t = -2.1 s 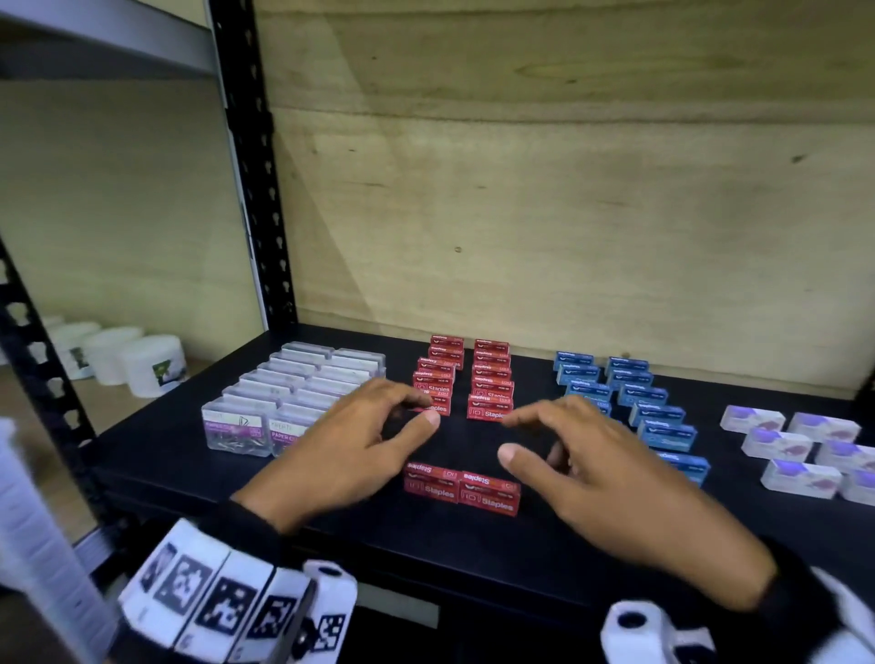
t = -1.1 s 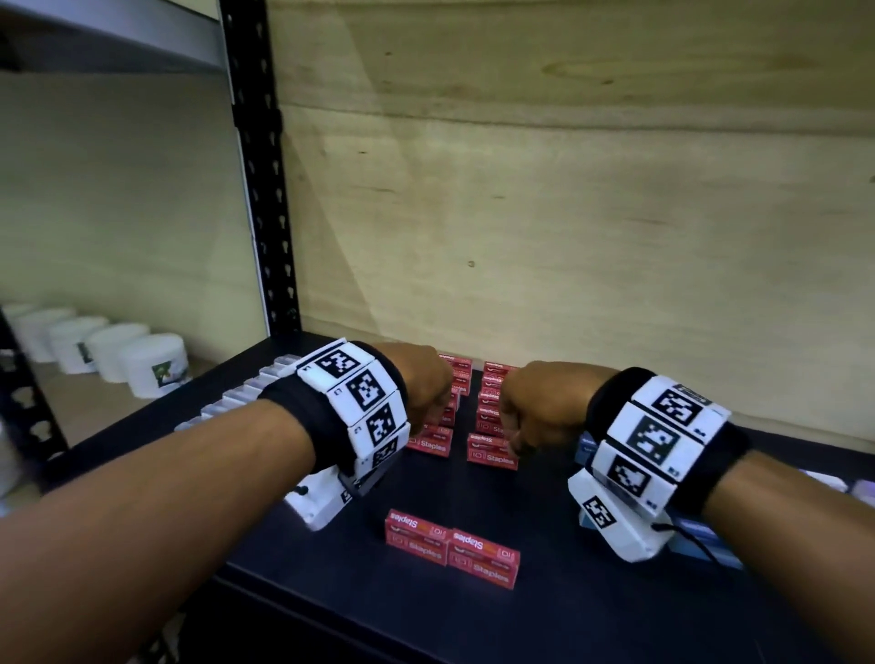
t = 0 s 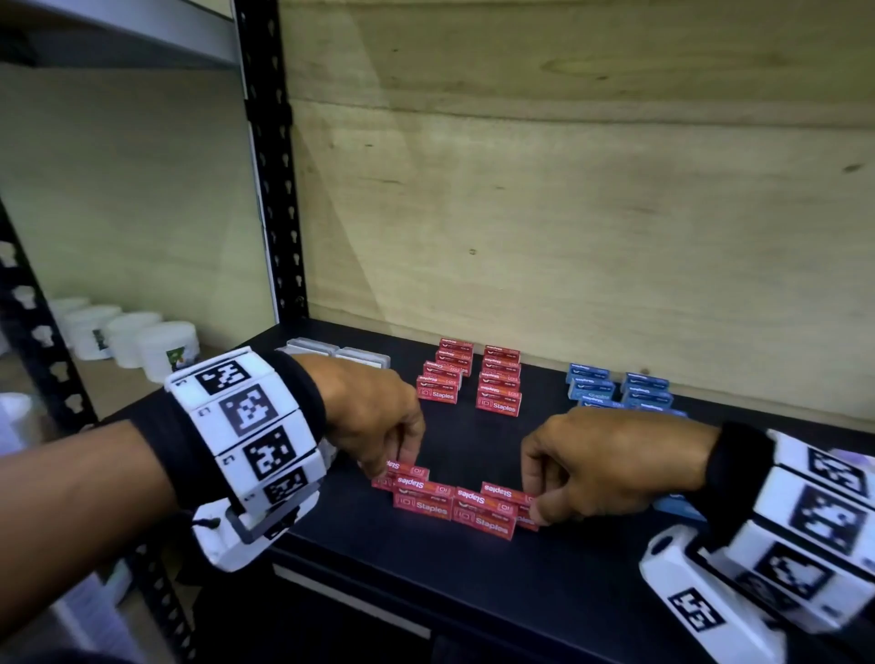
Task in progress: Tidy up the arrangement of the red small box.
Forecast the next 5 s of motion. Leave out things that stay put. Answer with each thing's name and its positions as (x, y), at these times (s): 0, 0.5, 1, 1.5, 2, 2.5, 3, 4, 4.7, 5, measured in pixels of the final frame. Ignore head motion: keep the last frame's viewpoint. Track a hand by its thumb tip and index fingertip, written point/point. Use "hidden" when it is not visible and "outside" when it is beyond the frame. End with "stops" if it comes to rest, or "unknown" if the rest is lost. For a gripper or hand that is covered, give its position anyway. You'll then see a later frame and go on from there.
small red staples box: (401, 476) (424, 477) (435, 478) (423, 469) stops
small red staples box: (510, 502) (499, 495) (483, 491) (479, 485) stops
small red staples box: (437, 390) (437, 390) (437, 390) (437, 390) (437, 390) (443, 384) (428, 429) (430, 466) stops
small red staples box: (499, 401) (499, 401) (499, 401) (499, 401) (499, 401) (500, 395) (497, 440) (501, 485) (488, 480) (490, 481)
left hand: (385, 474)/(413, 464) (422, 512)/(439, 473) (435, 512)/(449, 478) (434, 445)/(450, 410) (422, 376)/(428, 363) (426, 384)/(432, 373) (417, 421)/(422, 412) (421, 457)/(428, 461) (429, 493)/(440, 447) (407, 498)/(428, 461)
right hand: (525, 519)/(529, 500) (480, 539)/(483, 495) (466, 535)/(467, 488) (469, 456)/(482, 440) (514, 395)/(523, 380) (520, 393)/(519, 387) (513, 438)/(519, 437) (500, 471)/(510, 485) (489, 514)/(516, 487) (498, 533)/(512, 494)

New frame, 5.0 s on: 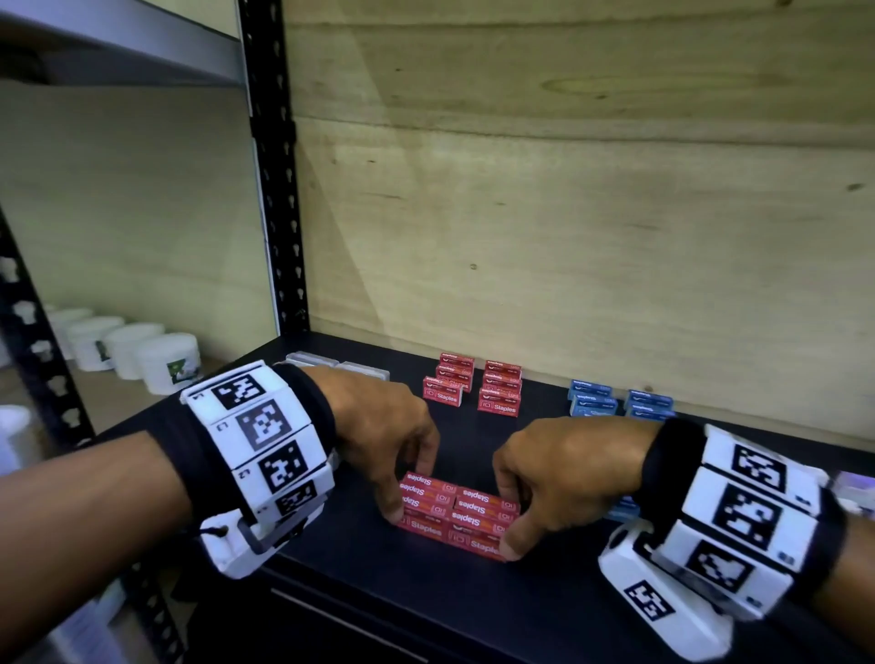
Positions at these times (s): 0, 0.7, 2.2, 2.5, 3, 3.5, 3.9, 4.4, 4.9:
small red staples box: (431, 486) (414, 479) stops
small red staples box: (488, 502) (470, 496) stops
small red staples box: (442, 392) (442, 392) (409, 458) (405, 465) (420, 468) stops
small red staples box: (499, 401) (499, 401) (491, 480) (492, 491) (475, 484) stops
small red staples box: (454, 375) (454, 375) (454, 375) (454, 375) (454, 375) (454, 375) (454, 375) (454, 379) (444, 404)
small red staples box: (502, 383) (502, 383) (502, 383) (502, 383) (502, 383) (502, 383) (502, 383) (500, 387) (506, 407)
left hand: (403, 520)/(425, 481) (434, 400)/(431, 383) (390, 449)/(398, 442) (377, 460)/(388, 462) (402, 446)/(412, 464) (416, 453)/(420, 463) (440, 377)/(438, 371) (438, 367)/(448, 360) (427, 384)/(436, 385)
right hand: (495, 559)/(511, 517) (494, 421)/(507, 410) (505, 487)/(511, 478) (505, 496)/(511, 494) (484, 471)/(484, 489) (472, 472)/(481, 487) (507, 392)/(518, 389) (517, 388)/(520, 381) (522, 400)/(519, 395)

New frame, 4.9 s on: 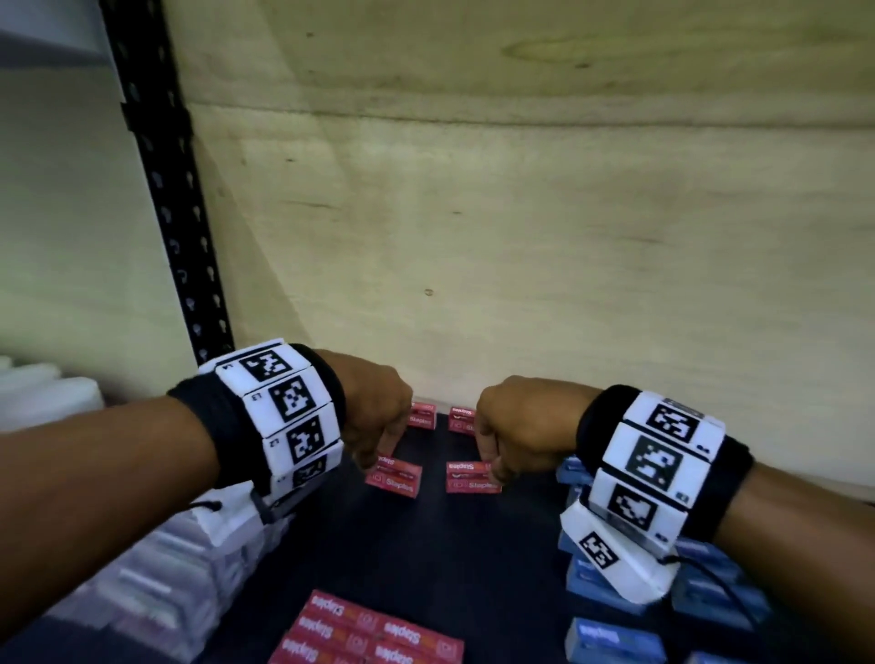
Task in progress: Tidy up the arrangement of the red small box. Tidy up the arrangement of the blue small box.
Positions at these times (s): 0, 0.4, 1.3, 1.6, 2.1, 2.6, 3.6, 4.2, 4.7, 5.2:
small red staples box: (394, 476) (359, 554) (342, 599) (347, 599) stops
small red staples box: (473, 478) (461, 579) (424, 626) stops
small red staples box: (422, 415) (422, 415) (422, 415) (422, 415) (422, 415) (414, 413) (364, 529) (335, 580) (353, 588) (355, 598)
small red staples box: (462, 420) (462, 420) (462, 420) (462, 420) (462, 420) (471, 422) (458, 541) (439, 614) (428, 606) (434, 622)
left hand: (369, 455)/(383, 452) (331, 541)/(344, 529) (341, 579)/(319, 594) (346, 583)/(330, 587) (395, 438)/(382, 429) (397, 405)/(407, 388) (343, 507)/(358, 503) (308, 561)/(329, 558) (349, 555)/(348, 565) (558, 626)/(528, 583)
right hand: (492, 473)/(490, 463) (483, 572)/(485, 562) (436, 605)/(441, 624) (426, 611)/(439, 621) (476, 454)/(492, 448) (488, 417)/(495, 406) (480, 536)/(485, 523) (466, 595)/(467, 617) (456, 581)/(454, 599) (698, 647)/(695, 610)

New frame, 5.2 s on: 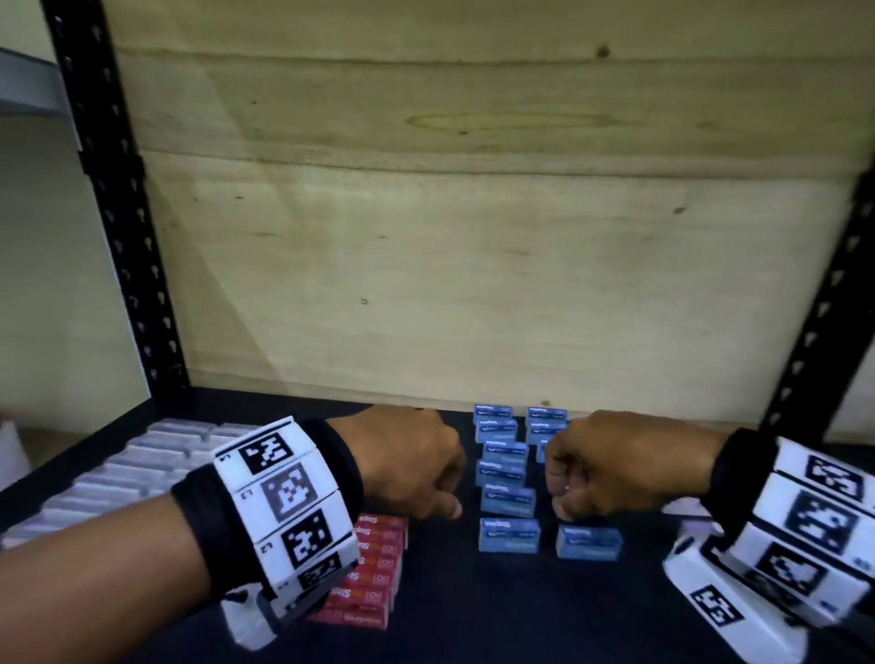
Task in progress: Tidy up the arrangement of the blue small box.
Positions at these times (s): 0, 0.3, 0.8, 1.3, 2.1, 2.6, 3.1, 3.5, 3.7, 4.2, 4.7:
small blue staples box: (509, 535) (513, 537) (527, 607) (525, 617) stops
small blue staples box: (588, 544) (587, 543) (617, 608) (608, 627) (605, 634) stops
small blue staples box: (507, 501) (507, 501) (507, 501) (507, 501) (507, 501) (507, 501) (507, 501) (507, 501) (514, 501) (503, 514) (494, 576)
small blue staples box: hidden (583, 505) (583, 505) (583, 505) (583, 505) (583, 505) (583, 505) (583, 505) (580, 499) (580, 523) (616, 589)
left hand: (466, 514)/(447, 496) (506, 549)/(492, 518) (518, 607)/(506, 591) (518, 631)/(531, 613) (513, 641)/(532, 621) (519, 638)/(528, 588) (548, 611)/(530, 525) (513, 492)/(513, 463) (510, 505)/(513, 473) (501, 513)/(489, 491) (491, 578)/(482, 559)
right hand: (556, 513)/(556, 495) (591, 535)/(589, 526) (614, 573)/(605, 575) (627, 631)/(600, 612) (628, 650)/(607, 622) (623, 648)/(610, 616) (692, 618)/(651, 563) (605, 502)/(597, 480) (595, 499)/(587, 479) (588, 518)/(590, 506) (626, 586)/(633, 576)

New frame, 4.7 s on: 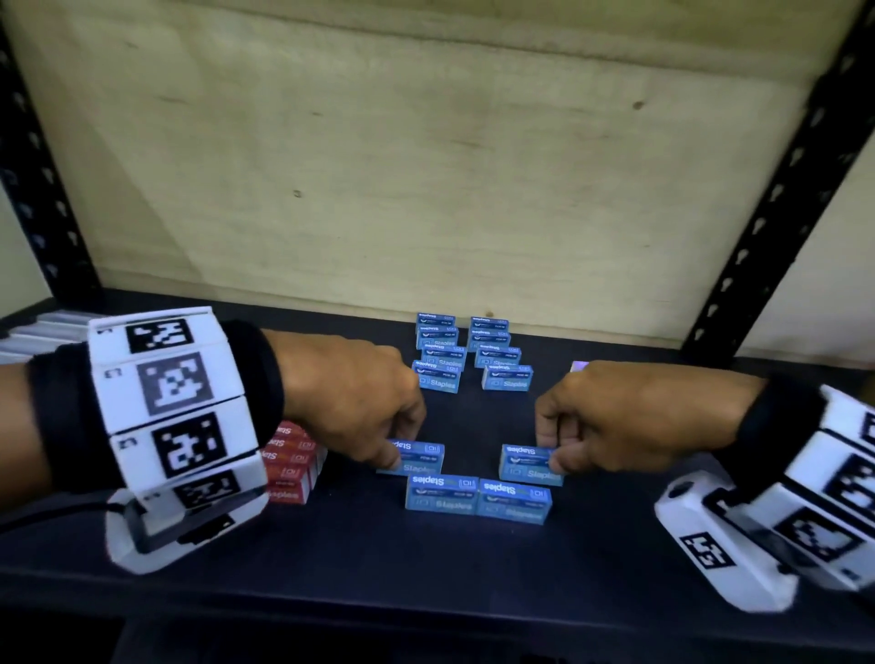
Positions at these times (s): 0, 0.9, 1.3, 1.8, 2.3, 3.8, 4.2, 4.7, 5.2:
small blue staples box: (416, 457) (438, 469) (453, 472) (444, 469) stops
small blue staples box: (530, 465) (526, 477) (510, 478) stops
small blue staples box: (437, 378) (437, 378) (437, 378) (437, 378) (436, 378) (417, 453) (428, 455) (454, 458) (452, 457)
small blue staples box: (507, 378) (507, 378) (507, 378) (507, 378) (505, 378) (539, 468) (536, 467) (509, 463) (502, 461)
left hand: (412, 458)/(406, 443) (451, 516)/(443, 470) (470, 510)/(461, 470) (468, 430)/(464, 382) (440, 369)/(435, 336) (411, 462)/(418, 448) (428, 527)/(442, 463) (462, 520)/(464, 469) (462, 520)/(467, 465)
right hand: (540, 462)/(548, 454) (515, 525)/(514, 486) (499, 524)/(491, 481) (495, 421)/(511, 412) (524, 376)/(517, 354) (548, 493)/(545, 471) (520, 531)/(516, 471) (498, 526)/(486, 463) (493, 527)/(476, 461)

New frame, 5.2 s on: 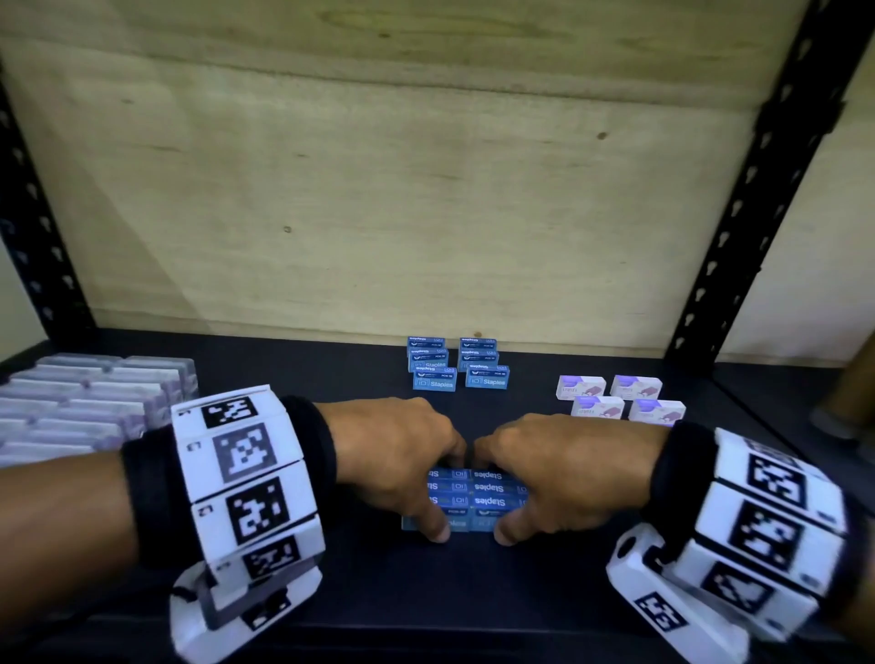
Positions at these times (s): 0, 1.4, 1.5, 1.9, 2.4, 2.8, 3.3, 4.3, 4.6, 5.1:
small blue staples box: (435, 379) (436, 380) (435, 379) (426, 425) (409, 464) (409, 466) (432, 463) (432, 470) stops
small blue staples box: (487, 376) (486, 377) (485, 379) (500, 430) (517, 467) (511, 465) (493, 464) (495, 474) stops
small blue staples box: (428, 359) (428, 359) (428, 359) (428, 359) (428, 359) (428, 359) (428, 359) (428, 356) (429, 356) (427, 395)
small blue staples box: (479, 359) (479, 359) (479, 359) (479, 359) (479, 359) (479, 359) (479, 359) (476, 360) (476, 361) (487, 394)
left hand: (459, 536)/(462, 482) (433, 372)/(435, 357) (433, 370)/(434, 357) (423, 413)/(421, 406) (404, 462)/(407, 454) (418, 447)/(426, 453) (440, 447)/(448, 455) (423, 356)/(415, 342) (421, 356)/(418, 345) (417, 400)/(408, 391)
right hand: (489, 541)/(470, 478) (503, 377)/(506, 367) (503, 376)/(508, 369) (520, 423)/(524, 422) (543, 465)/(542, 467) (516, 453)/(523, 466) (492, 450)/(494, 460) (490, 357)/(490, 345) (491, 355)/(489, 345) (495, 390)/(506, 388)

